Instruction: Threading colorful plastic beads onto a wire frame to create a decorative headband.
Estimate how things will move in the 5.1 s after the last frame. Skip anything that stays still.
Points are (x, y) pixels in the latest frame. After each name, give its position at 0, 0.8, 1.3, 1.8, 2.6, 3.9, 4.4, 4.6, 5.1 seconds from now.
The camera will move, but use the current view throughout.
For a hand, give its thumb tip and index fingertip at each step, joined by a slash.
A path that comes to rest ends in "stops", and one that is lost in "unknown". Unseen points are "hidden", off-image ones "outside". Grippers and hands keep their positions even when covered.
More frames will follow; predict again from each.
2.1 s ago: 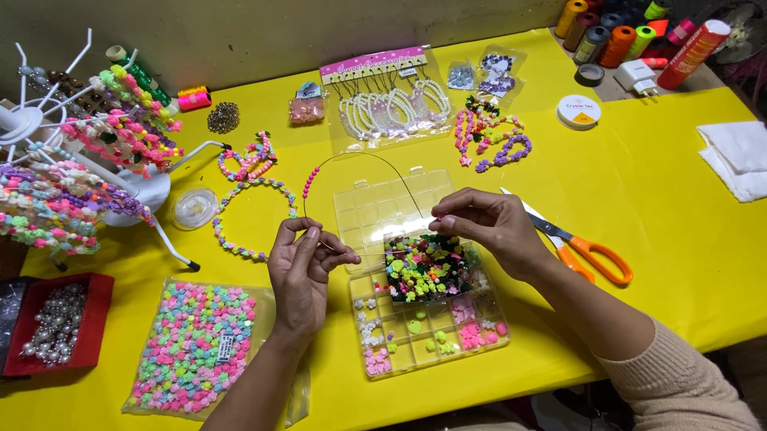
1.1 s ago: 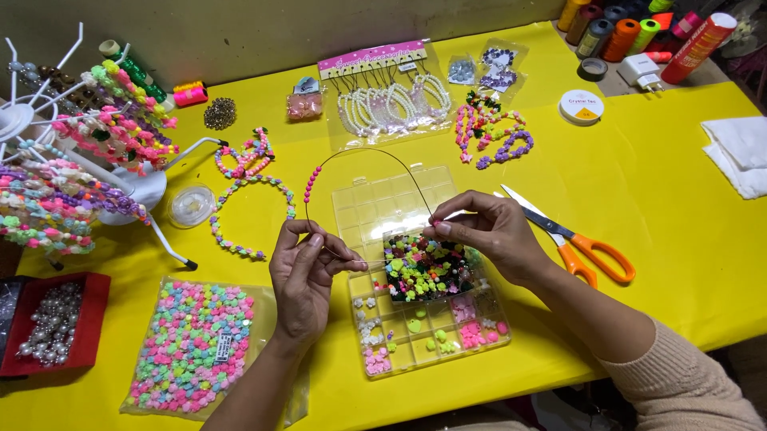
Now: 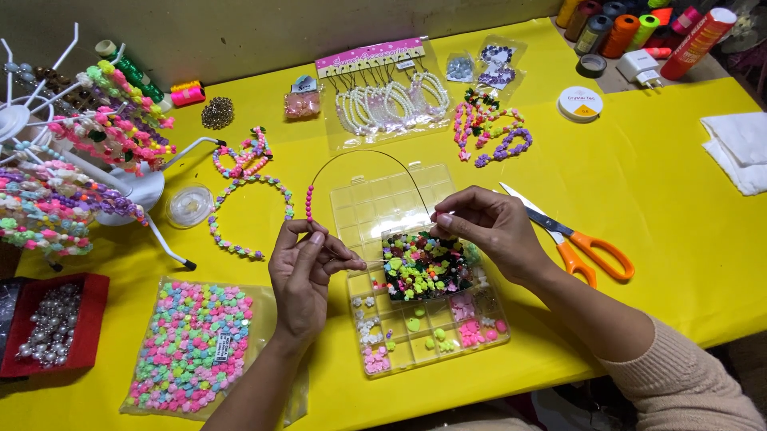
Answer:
wire headband frame with pink beads: (363, 150) (401, 207) (396, 227) (414, 246) (403, 260) (376, 244) (382, 250) (387, 251) (395, 253)
small clear container of mixed beads: (425, 266) (425, 266) (425, 266) (425, 266) (425, 266) (512, 192) (499, 205) stops
left hand: (315, 236)/(319, 231) (346, 248)/(364, 237) (340, 240)/(356, 227) (385, 275)/(394, 254) (364, 252)/(379, 244) (322, 235)/(342, 234) (327, 236)/(350, 236) (338, 236)/(360, 238) (349, 237)/(369, 242)
right hand: (441, 223)/(436, 210) (445, 219)/(433, 199) (447, 217)/(433, 202) (470, 205)/(458, 184) (446, 218)/(435, 199) (552, 154)/(538, 152) (535, 166)/(533, 153) (517, 199)/(523, 196) (498, 210)/(497, 209)

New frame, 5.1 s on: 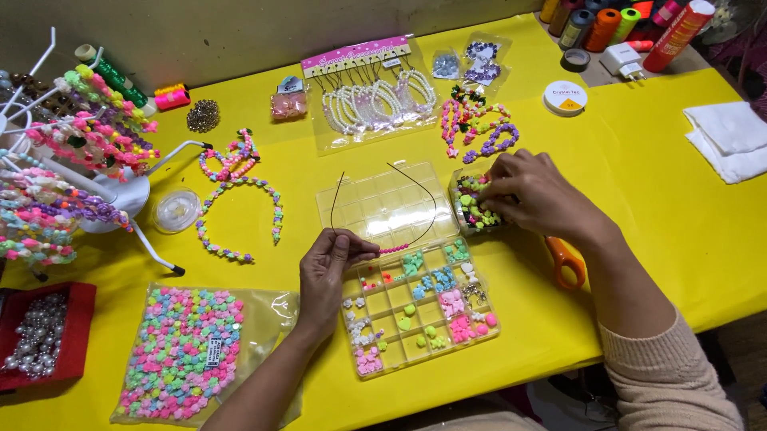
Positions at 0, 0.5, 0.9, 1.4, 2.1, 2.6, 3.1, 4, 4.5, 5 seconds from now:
right hand: (488, 206)/(486, 205) (515, 198)/(509, 207) (500, 191)/(491, 196) (489, 203)/(493, 203) (495, 193)/(491, 184) (498, 185)/(493, 177) (494, 188)/(486, 186) (497, 184)/(479, 185) (499, 195)/(478, 168) (490, 191)/(484, 184)

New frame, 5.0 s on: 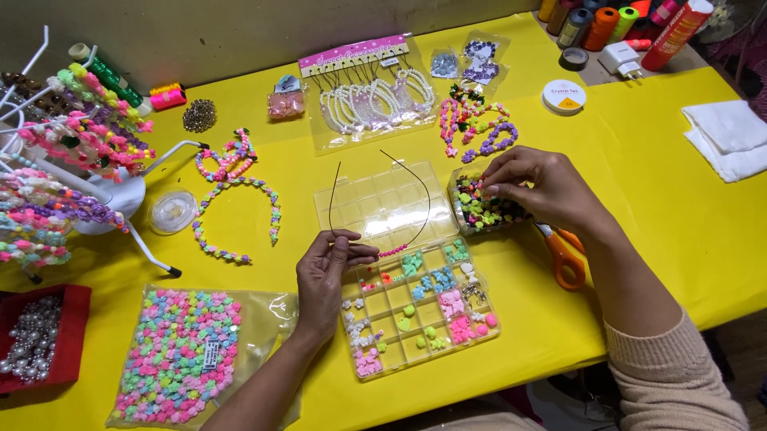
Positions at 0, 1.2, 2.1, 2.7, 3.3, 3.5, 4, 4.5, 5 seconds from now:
right hand: (488, 191)/(482, 184) (493, 196)/(483, 190) (497, 172)/(483, 163) (494, 186)/(484, 176) (493, 184)/(485, 179) (494, 183)/(490, 179) (495, 180)/(490, 176) (493, 183)/(487, 183) (489, 188)/(484, 186)

